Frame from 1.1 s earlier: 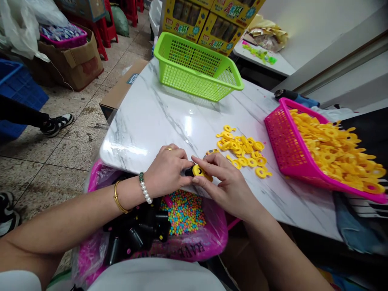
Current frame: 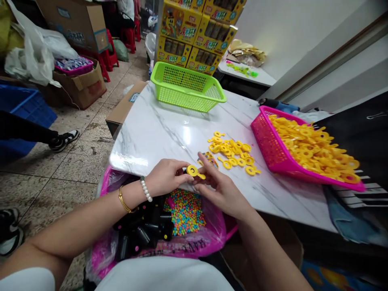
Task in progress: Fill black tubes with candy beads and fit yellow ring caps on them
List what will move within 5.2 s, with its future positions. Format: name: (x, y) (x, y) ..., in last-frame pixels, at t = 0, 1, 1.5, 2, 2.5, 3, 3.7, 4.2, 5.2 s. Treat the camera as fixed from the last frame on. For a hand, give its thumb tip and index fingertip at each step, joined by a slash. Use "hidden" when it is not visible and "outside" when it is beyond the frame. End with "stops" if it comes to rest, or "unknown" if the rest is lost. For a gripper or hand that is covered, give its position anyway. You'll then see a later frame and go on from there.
black tube: (186, 170) (188, 174) (190, 176) (187, 176) (182, 117) (183, 113) stops
yellow ring cap: (193, 171) (195, 173) (194, 174) (191, 172) (185, 110) stops
black tube: hidden hidden hidden hidden hidden hidden (186, 208) (189, 210) (195, 177)
left hand: (191, 179)/(192, 177) (194, 182)/(187, 176) (193, 182)/(188, 176) (192, 182)/(186, 176) (191, 180)/(187, 174) (169, 224)/(165, 213) (176, 228)/(173, 211) (179, 216)/(182, 203) (193, 180)/(197, 175)
right hand: (197, 184)/(196, 155) (209, 169)/(204, 168) (188, 173)/(200, 172) (186, 176)/(193, 171) (182, 112)/(186, 108) (177, 222)/(177, 221) (185, 211)/(183, 209) (186, 217)/(184, 206) (217, 179)/(217, 174)

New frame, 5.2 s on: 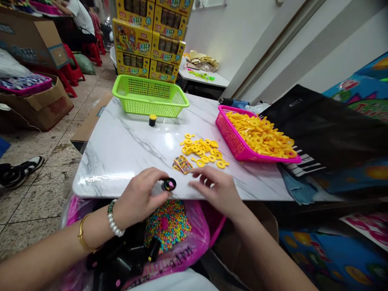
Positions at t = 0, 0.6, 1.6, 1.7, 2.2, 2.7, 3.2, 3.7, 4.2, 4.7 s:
black tube: (168, 185) (162, 178) (162, 182) (162, 183) (160, 182) (163, 185) (160, 180) (162, 185) (163, 125) (161, 120)
yellow ring cap: hidden (205, 163) (165, 182) (164, 182) (162, 178) (166, 180) (162, 178) (163, 179) (165, 119) (162, 116)
left hand: (166, 189)/(169, 183) (165, 185)/(163, 176) (165, 187)/(164, 178) (165, 186)/(163, 179) (165, 184)/(165, 189) (167, 187)/(165, 178) (163, 182)/(165, 186) (165, 173)/(160, 179) (166, 179)/(160, 175) (165, 191)/(162, 194)
right hand: (190, 182)/(189, 177) (200, 164)/(202, 166) (164, 177)/(164, 175) (159, 175)/(162, 173) (157, 173)/(164, 176) (167, 171)/(165, 177) (154, 178)/(164, 175) (157, 184)/(159, 178) (163, 121)/(166, 119) (207, 163)/(211, 161)

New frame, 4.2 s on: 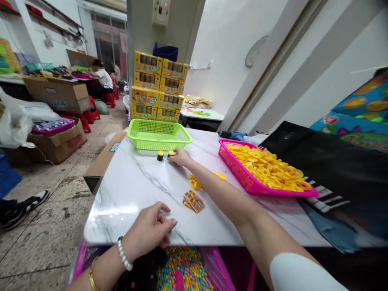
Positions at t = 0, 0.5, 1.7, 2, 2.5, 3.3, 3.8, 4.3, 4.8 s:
black tube: outside outside outside (187, 281) (176, 256) (162, 223) (159, 225) (164, 231) (158, 229)
yellow ring cap: hidden (218, 197) (226, 208) (230, 214) (226, 224) (158, 230) (156, 222) (160, 227) (157, 228)
left hand: (178, 218)/(171, 212) (178, 234)/(175, 238) outside (182, 286)/(195, 278) outside (166, 228)/(167, 221) (173, 227)/(170, 227) (169, 220)/(166, 221) (171, 232)/(166, 220)
right hand: (170, 155)/(173, 153) (217, 198)/(221, 195) (226, 211)/(223, 199) (237, 218)/(231, 204) (233, 227)/(228, 213) (167, 222)/(170, 222) (163, 216)/(169, 218) (165, 216)/(173, 218) (171, 216)/(175, 222)

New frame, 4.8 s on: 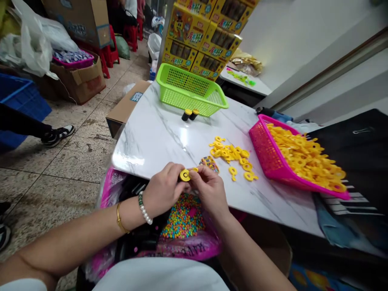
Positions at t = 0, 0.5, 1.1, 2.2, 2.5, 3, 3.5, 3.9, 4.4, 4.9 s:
black tube: (181, 177) (183, 181) (203, 127) (199, 121) stops
yellow ring cap: (186, 175) (187, 179) (207, 121) (202, 117) stops
black tube: hidden hidden hidden hidden hidden (177, 231) (183, 225) (189, 220) (187, 187) (185, 208)
yellow ring cap: hidden hidden hidden (240, 154) (271, 157) (263, 175) (245, 176) (242, 179) (227, 183) (223, 193)
left hand: (188, 183)/(186, 174) (186, 182)/(187, 180) (186, 185)/(187, 171) (173, 213)/(172, 213) (180, 217)/(181, 219) (172, 224)/(175, 229) (176, 212)/(176, 215) (182, 221)/(193, 217) (186, 189)/(191, 183) (177, 227)/(175, 230)
right hand: (193, 171)/(194, 177) (181, 173)/(190, 174) (202, 124)/(204, 126) (228, 152)/(232, 151) (269, 154)/(274, 155) (262, 177)/(259, 172) (244, 178)/(243, 174) (242, 180)/(239, 176) (227, 182)/(226, 178) (223, 190)/(223, 187)

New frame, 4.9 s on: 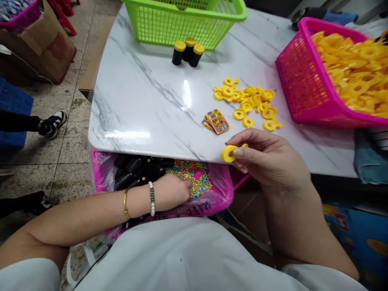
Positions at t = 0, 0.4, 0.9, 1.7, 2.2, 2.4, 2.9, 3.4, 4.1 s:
black tube: (186, 176) (188, 186) (200, 191) (167, 142) (168, 144) (167, 141) (170, 145) (203, 94) (200, 55)
yellow ring cap: (230, 154) (235, 154) (244, 155) (172, 137) (172, 139) (174, 138) (173, 140) (202, 88) (204, 45)
left hand: (182, 192)/(181, 194) (183, 188)/(187, 184) (199, 199)/(207, 188) (172, 145)/(174, 143) (178, 142)/(175, 132) (178, 145)/(175, 136) (177, 146)/(178, 143) (173, 149)/(173, 134) (182, 179)/(175, 182)
right hand: (230, 150)/(230, 145) (233, 152)/(234, 147) (244, 154)/(241, 148) (169, 133)/(178, 133) (169, 133)/(179, 132) (182, 123)/(179, 123) (166, 140)/(176, 134) (194, 100)/(197, 93) (248, 101)/(248, 100)

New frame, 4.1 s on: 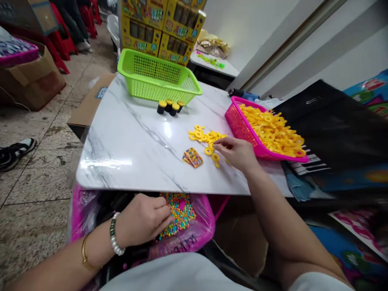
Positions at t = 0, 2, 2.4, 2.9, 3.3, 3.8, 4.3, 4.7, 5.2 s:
black tube: hidden (183, 214) (163, 173) (165, 173) (166, 172) (170, 173) (166, 174) stops
yellow ring cap: hidden (219, 160) (170, 176) (173, 176) (173, 171) (175, 170) (174, 172) (176, 175) (174, 175)
left hand: (170, 210)/(163, 214) (184, 217)/(193, 205) (167, 177)/(168, 169) (171, 171)/(168, 177) (166, 178)/(171, 174) (163, 181)/(170, 176) (169, 176)/(173, 178) (171, 174)/(171, 177) (172, 179)/(171, 171)
right hand: (215, 143)/(214, 141) (217, 162)/(220, 158) (172, 177)/(171, 169) (165, 171)/(170, 168) (167, 169)/(170, 167) (167, 170)/(172, 168) (168, 170)/(171, 168) (167, 169)/(173, 169) (166, 169)/(169, 168)

